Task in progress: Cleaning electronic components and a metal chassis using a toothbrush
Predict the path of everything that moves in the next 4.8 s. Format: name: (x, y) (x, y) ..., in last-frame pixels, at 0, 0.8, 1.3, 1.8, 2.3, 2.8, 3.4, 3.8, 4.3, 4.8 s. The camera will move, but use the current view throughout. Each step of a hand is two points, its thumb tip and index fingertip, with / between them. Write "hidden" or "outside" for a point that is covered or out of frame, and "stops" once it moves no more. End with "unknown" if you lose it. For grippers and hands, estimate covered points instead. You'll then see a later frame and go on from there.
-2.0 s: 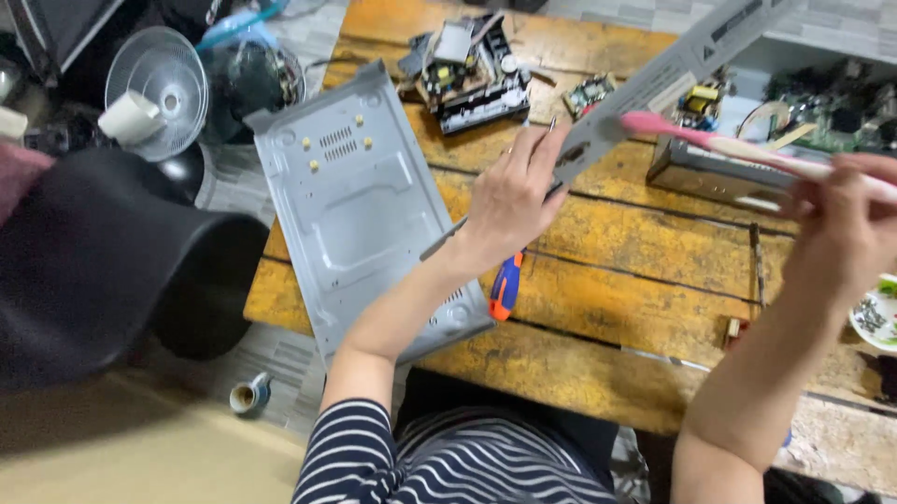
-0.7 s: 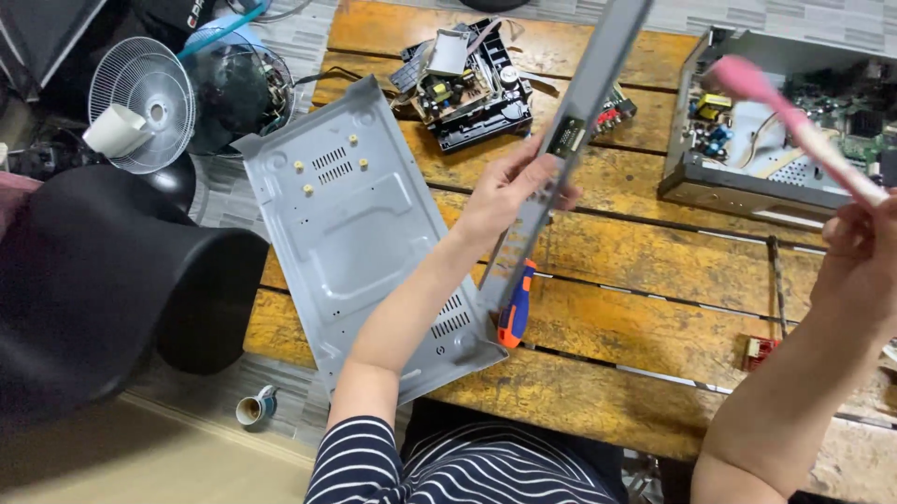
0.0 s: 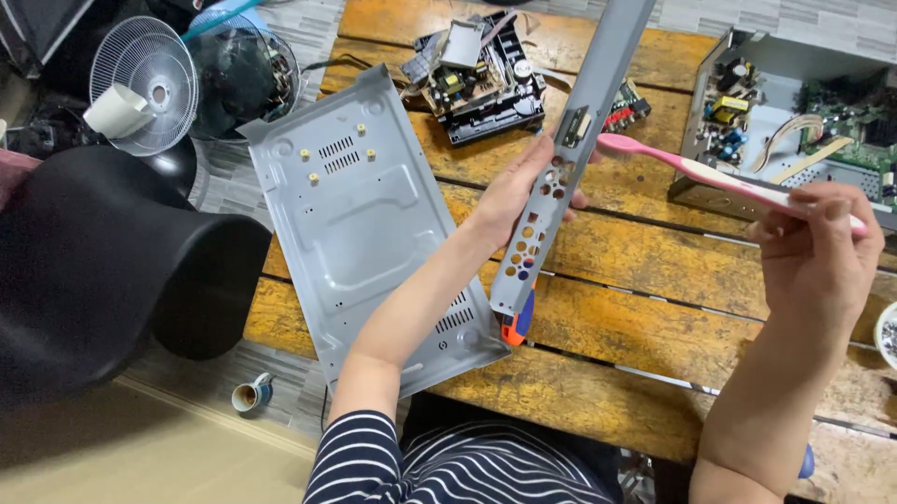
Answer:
pink and white toothbrush: (722, 179) (644, 268) (643, 248) (717, 212) (753, 193) (717, 167) (752, 137) outside (813, 119) (724, 171)
long grey metal panel with port holes: (580, 123) (577, 129) (592, 128) (597, 135) (621, 147) (613, 145) (626, 153) (669, 178) (635, 159) (583, 127)
left hand: (552, 143)/(580, 124) (555, 142)/(572, 108) (563, 149)/(583, 113) (565, 152)/(591, 123) (580, 176)/(606, 159) (579, 168)/(599, 162) (592, 186)/(608, 167) (609, 222)/(629, 194) (594, 204)/(611, 174) (550, 153)/(563, 115)
right hand: (834, 202)/(801, 201) (721, 240)/(694, 231) (714, 218)/(693, 220) (818, 204)/(794, 195) (869, 192)/(836, 187) (781, 187)/(779, 186) (812, 163)/(811, 165) outside (853, 173)/(848, 169) (801, 198)/(790, 184)

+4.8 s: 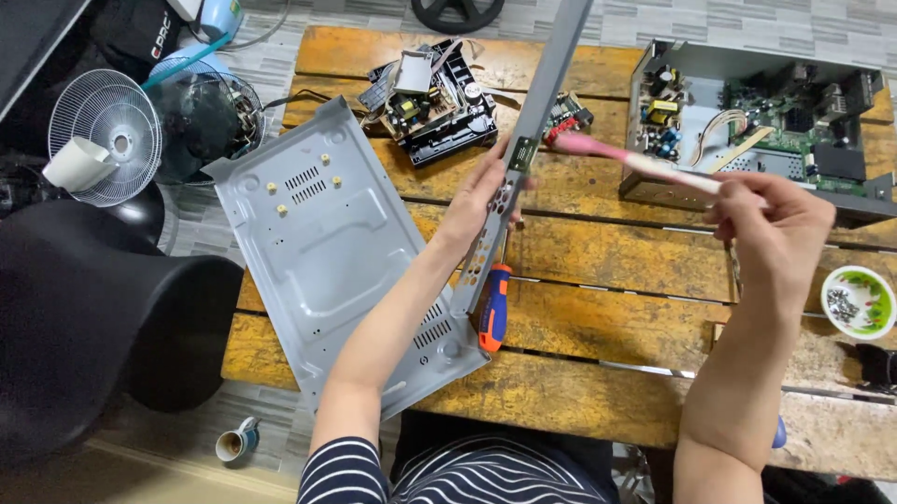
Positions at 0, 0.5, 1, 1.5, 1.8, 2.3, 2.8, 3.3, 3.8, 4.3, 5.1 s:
pink and white toothbrush: (659, 168) (635, 183) (636, 164) (667, 139) (635, 165) (642, 163) (756, 98) (585, 181) (545, 291) (595, 195) (630, 153)
long grey metal panel with port holes: (530, 140) (537, 183) (532, 165) (534, 172) (536, 172) (540, 171) (567, 179) (501, 158) (501, 160) (513, 164) (520, 170)
left hand: (503, 167)/(511, 131) (530, 202)/(533, 166) (513, 175)/(525, 142) (514, 177)/(535, 161) (515, 180)/(538, 162) (515, 185)/(539, 161) (525, 203)/(557, 177) (483, 157)/(505, 133) (484, 153)/(505, 130) (495, 161)/(514, 134) (502, 168)/(523, 146)
right hand: (727, 185)/(715, 174) (700, 190)/(693, 182) (706, 182)/(697, 168) (725, 165)/(720, 155) (703, 185)/(692, 171) (707, 184)/(698, 169) (800, 160)/(799, 146) (648, 199)/(630, 192) (600, 276)/(580, 264) (657, 197)/(645, 185) (687, 177)/(680, 169)

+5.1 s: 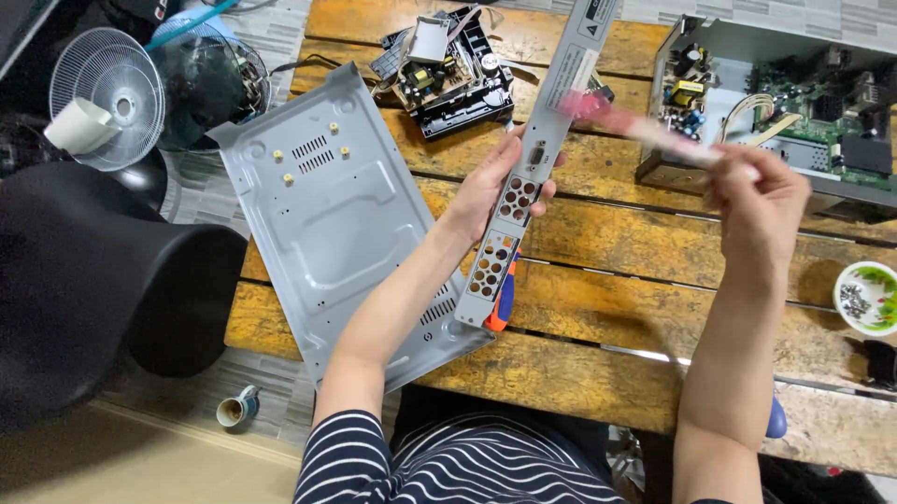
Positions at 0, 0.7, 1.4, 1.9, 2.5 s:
pink and white toothbrush: (656, 134) (710, 116) (647, 160) (653, 205) (687, 167)
long grey metal panel with port holes: (540, 147) (537, 148) (533, 149) (568, 161) (577, 160)
left hand: (521, 145)/(544, 122) (535, 162)/(538, 130) (516, 146)/(540, 128) (550, 176)/(575, 142) (552, 171)/(580, 152)
right hand: (715, 161)/(708, 152) (812, 157)/(783, 139) (724, 166)/(717, 161) (752, 171)/(719, 172) (779, 150)/(762, 153)

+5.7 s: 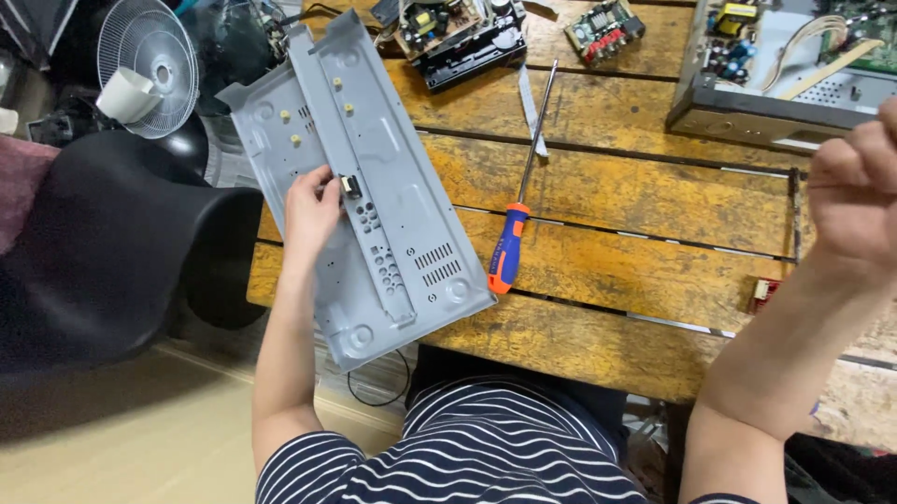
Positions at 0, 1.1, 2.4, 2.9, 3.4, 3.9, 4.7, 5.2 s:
pink and white toothbrush: hidden (805, 67) (761, 116) (839, 80) (831, 69) (741, 74) (705, 120) (707, 111)
small green circuit board with red RCA jacks: (604, 31) (606, 33) (627, 87) (624, 83) (610, 77) (593, 91) (571, 63) (569, 69)
left hand: (335, 180)/(340, 179) (582, 38)/(588, 46) (584, 61)/(611, 70) (583, 61)/(631, 76) (585, 70)/(606, 47) (587, 77)/(593, 52) (521, 36)/outside (527, 38)/(559, 1)

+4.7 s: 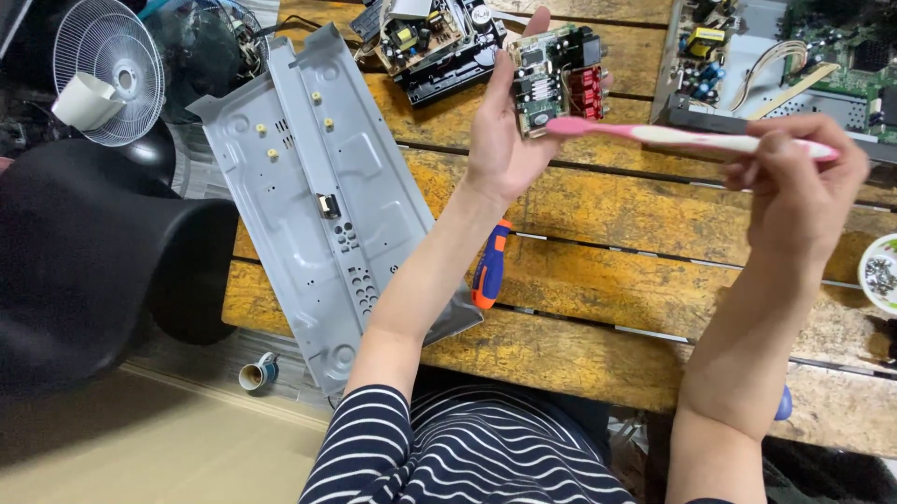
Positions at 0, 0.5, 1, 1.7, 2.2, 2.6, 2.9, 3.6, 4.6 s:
pink and white toothbrush: (684, 137) (685, 129) (662, 111) (606, 133) (585, 178) (653, 91) (608, 106) (640, 167) (747, 145)
small green circuit board with red RCA jacks: (558, 81) (557, 88) (560, 92) (557, 83) (544, 76) (548, 75) (554, 77) (541, 73) (539, 87)
left hand: (507, 52)/(540, 15) (513, 54)/(545, 20) (526, 63)/(551, 34) (508, 62)/(538, 78) (492, 60)/(511, 50) (511, 57)/(528, 9) (526, 63)/(535, 14) (501, 53)/(524, 14) (528, 68)/(540, 66)
right hand: (763, 143)/(748, 135) (758, 138)/(748, 130) (749, 130)/(737, 128) (660, 178)/(646, 165) (627, 211)/(627, 229) (678, 161)/(660, 177) (642, 171)/(628, 192) (707, 195)/(683, 201) (817, 186)/(823, 162)

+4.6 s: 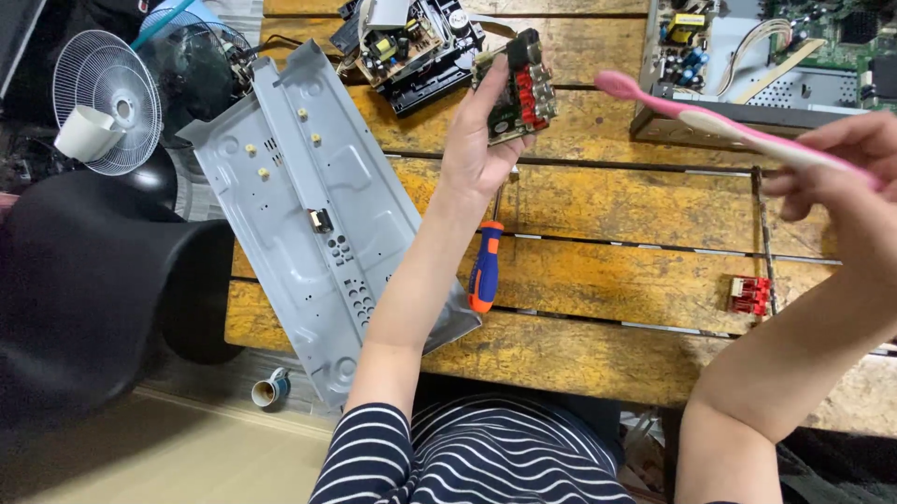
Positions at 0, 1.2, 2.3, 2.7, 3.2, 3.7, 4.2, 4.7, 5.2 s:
pink and white toothbrush: (732, 130) (693, 95) (649, 136) (675, 124) (668, 131) (766, 78) (614, 102) (569, 137) (567, 139)
small green circuit board with red RCA jacks: (514, 88) (526, 101) (531, 98) (541, 109) (561, 125) (523, 88) (505, 83) (476, 75) (484, 76)
left hand: (501, 71)/(515, 67) (505, 77)/(553, 47) (505, 73)/(540, 74) (518, 83)/(555, 81) (548, 106)/(569, 61) (489, 67)/(510, 36) (447, 62)/(505, 49) (423, 54)/(505, 34) (426, 48)/(517, 32)
right hand: (806, 167)/(810, 143) (785, 85)/(762, 94) (764, 102)/(735, 109) (793, 94)/(757, 104) (787, 97)/(755, 103) (816, 103)/(800, 116) (684, 133)/(689, 134) (632, 186)/(633, 169) (631, 183)/(631, 180)

